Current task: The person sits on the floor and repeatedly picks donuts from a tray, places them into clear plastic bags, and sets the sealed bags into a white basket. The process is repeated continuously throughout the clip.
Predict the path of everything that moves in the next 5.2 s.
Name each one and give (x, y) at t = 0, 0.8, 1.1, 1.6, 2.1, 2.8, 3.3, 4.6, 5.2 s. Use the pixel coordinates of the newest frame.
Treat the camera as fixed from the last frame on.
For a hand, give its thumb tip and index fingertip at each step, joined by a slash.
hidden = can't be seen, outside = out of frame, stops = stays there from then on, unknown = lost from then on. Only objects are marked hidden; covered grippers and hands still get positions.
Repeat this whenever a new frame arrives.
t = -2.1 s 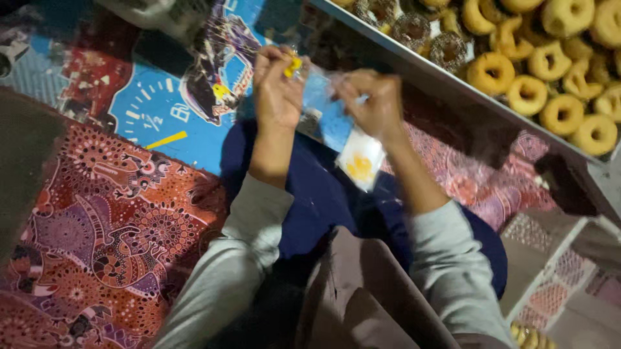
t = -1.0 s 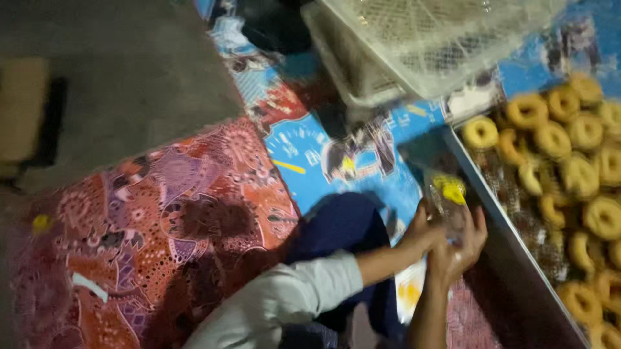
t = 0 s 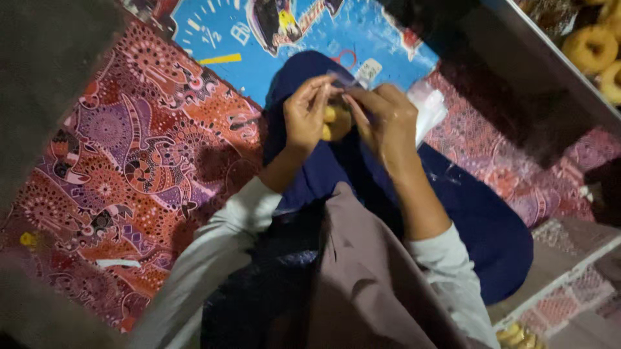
chocolate sprinkle donut: (335, 121) (327, 126) (334, 107) (330, 108) (408, 124) (463, 148) stops
chocolate sprinkle donut: (590, 48) (590, 48) (590, 48) (590, 48) (590, 48) (590, 48) (590, 48) hidden (619, 45)
clear bag with yellow logo: (333, 109) (331, 114) (335, 101) (330, 108) (408, 124) (463, 148) stops
clear bag with yellow logo: hidden hidden hidden hidden hidden (448, 111) (499, 65) (480, 67) (463, 37)
left hand: (328, 87)/(334, 82) (306, 82)/(319, 79) (314, 99)/(317, 100) (311, 113)/(308, 120) (403, 124)/(405, 120) (457, 102)/(466, 67) (484, 87)/(491, 85) (475, 46)/(494, 47) outside/(466, 8)
right hand: (349, 99)/(349, 86) (344, 122)/(339, 108) (371, 96)/(361, 102) (369, 105)/(368, 107) (442, 118)/(446, 114) (460, 106)/(461, 99) (496, 86)/(522, 64) (475, 112)/(492, 86) (606, 38)/outside

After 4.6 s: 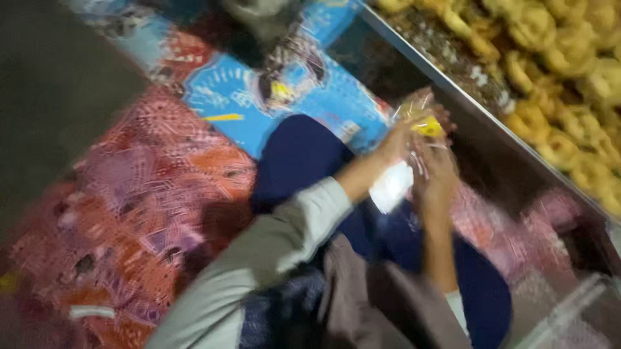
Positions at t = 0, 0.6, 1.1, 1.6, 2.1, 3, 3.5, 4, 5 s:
chocolate sprinkle donut: hidden (533, 101) (420, 124) (367, 134) (307, 174) (288, 168) (298, 163) (396, 156) hidden
clear bag with yellow logo: (421, 121) (406, 101) (406, 96) (366, 130) (310, 165) (292, 159) (293, 156) (392, 157) hidden
left hand: (418, 107)/(433, 108) (385, 68)/(405, 81) (396, 84)/(420, 77) (375, 178)/(382, 145) (301, 146)/(308, 142) (278, 137)/(278, 128) (278, 144)/(280, 146) (379, 164)/(376, 163) (430, 141)/(433, 135)
right hand: (420, 153)/(427, 132) (512, 98)/(561, 82) (409, 139)/(443, 116) (379, 149)/(387, 128) (315, 159)/(321, 160) (319, 160)/(313, 153) (314, 147)/(315, 150) (407, 161)/(415, 158) (453, 151)/(475, 141)

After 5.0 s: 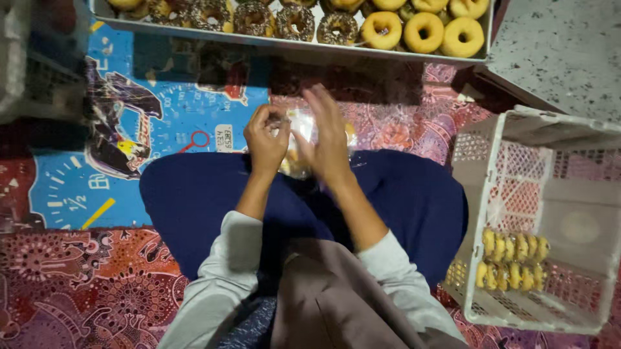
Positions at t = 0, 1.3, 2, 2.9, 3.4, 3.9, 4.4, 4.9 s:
chocolate sprinkle donut: hidden hidden hidden (304, 157) (304, 157) (304, 157) (321, 142) (336, 130)
chocolate sprinkle donut: (382, 30) (409, 18) (256, 102) (183, 233) (205, 226) (182, 217) (336, 125) (323, 124)
clear bag with yellow logo: hidden hidden hidden (304, 157) (304, 157) (304, 157) (321, 142) (336, 130)
clear bag with yellow logo: (294, 126) (260, 65) (232, 99) (170, 235) (196, 224) (179, 218) (334, 127) (323, 124)
left hand: (284, 118)/(281, 111) (228, 46)/(252, 47) (259, 140)/(198, 97) (170, 215)/(178, 209) (145, 227)/(148, 215) (152, 226)/(156, 228) (314, 130)/(305, 127) (316, 123)/(327, 120)
right hand: (297, 127)/(307, 103) (385, 10)/outside (262, 123)/(273, 84) (171, 197)/(150, 186) (202, 218)/(195, 206) (197, 194)/(204, 200) (338, 124)/(339, 124) (361, 126)/(362, 119)

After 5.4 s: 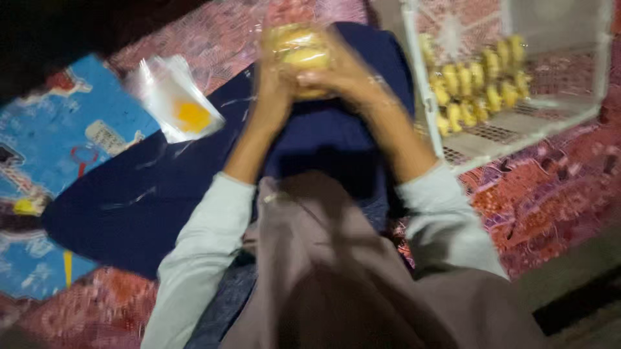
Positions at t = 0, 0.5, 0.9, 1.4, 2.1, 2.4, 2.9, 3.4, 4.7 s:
chocolate sprinkle donut: (294, 37) (439, 53) (421, 41) stops
chocolate sprinkle donut: (302, 56) (452, 45) (435, 33) stops
chocolate sprinkle donut: (309, 78) (464, 40) (447, 27) stops
chocolate sprinkle donut: outside outside outside outside outside outside (86, 5) (86, 57) (91, 212)
clear bag with yellow logo: (294, 37) (439, 53) (421, 41) stops
clear bag with yellow logo: (302, 56) (452, 45) (435, 33) stops
clear bag with yellow logo: (309, 78) (464, 40) (447, 27) stops
clear bag with yellow logo: hidden hidden (172, 77) (101, 69) outside outside outside (30, 77) (65, 221)
left hand: (285, 66)/(276, 34) (162, 79)/(146, 61) (163, 75)/(157, 65) (97, 52)/(86, 46) outside outside (80, 41)/outside (119, 103)/(57, 84) (58, 248)/(38, 243)
right hand: (311, 83)/(304, 50) (487, 37)/(513, 24) (171, 46)/(159, 15) (110, 66)/(76, 35) outside (73, 32)/outside (94, 48)/outside (105, 90)/(56, 31) (123, 207)/(99, 194)

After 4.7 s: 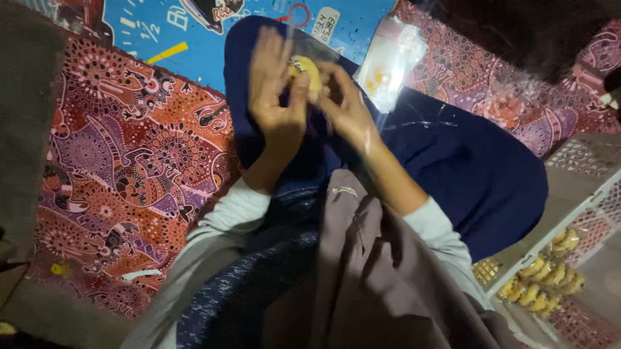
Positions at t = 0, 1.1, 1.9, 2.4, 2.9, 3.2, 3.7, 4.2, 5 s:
chocolate sprinkle donut: (304, 76) (346, 65) (419, 79) (453, 86) stops
chocolate sprinkle donut: hidden hidden hidden hidden outside (611, 47) (462, 8) (299, 94) (301, 96)
clear bag with yellow logo: (306, 66) (346, 65) (419, 79) (453, 86) stops
clear bag with yellow logo: hidden hidden (469, 14) (567, 0) outside outside (457, 0) (299, 83) (301, 88)
left hand: (293, 78)/(285, 58) (337, 74)/(334, 76) (450, 9)/outside (468, 80)/(483, 47) outside outside (445, 77)/(458, 28) (291, 69)/(297, 61) (274, 62)/(285, 60)
right hand: (323, 99)/(321, 73) (370, 72)/(375, 61) (480, 36)/(492, 20) (521, 62)/(543, 33) outside (566, 61)/(616, 29) (445, 54)/(465, 14) (310, 87)/(311, 76) (319, 67)/(313, 63)

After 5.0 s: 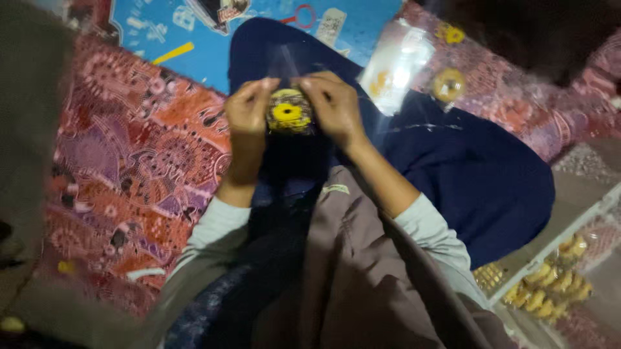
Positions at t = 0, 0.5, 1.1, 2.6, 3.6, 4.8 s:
chocolate sprinkle donut: (289, 111) (366, 84) (433, 79) (437, 52) stops
chocolate sprinkle donut: hidden hidden hidden outside outside (310, 79)
clear bag with yellow logo: (289, 102) (366, 84) (433, 79) (437, 52) stops
clear bag with yellow logo: (450, 35) (450, 35) hidden outside outside (315, 69)
left hand: (260, 76)/(272, 73) (376, 84)/(376, 76) (456, 58)/(461, 55) outside outside (277, 67)/(259, 48)
right hand: (307, 78)/(301, 74) (400, 76)/(411, 64) (481, 83)/(523, 57) outside (471, 24)/outside (315, 86)/(315, 56)

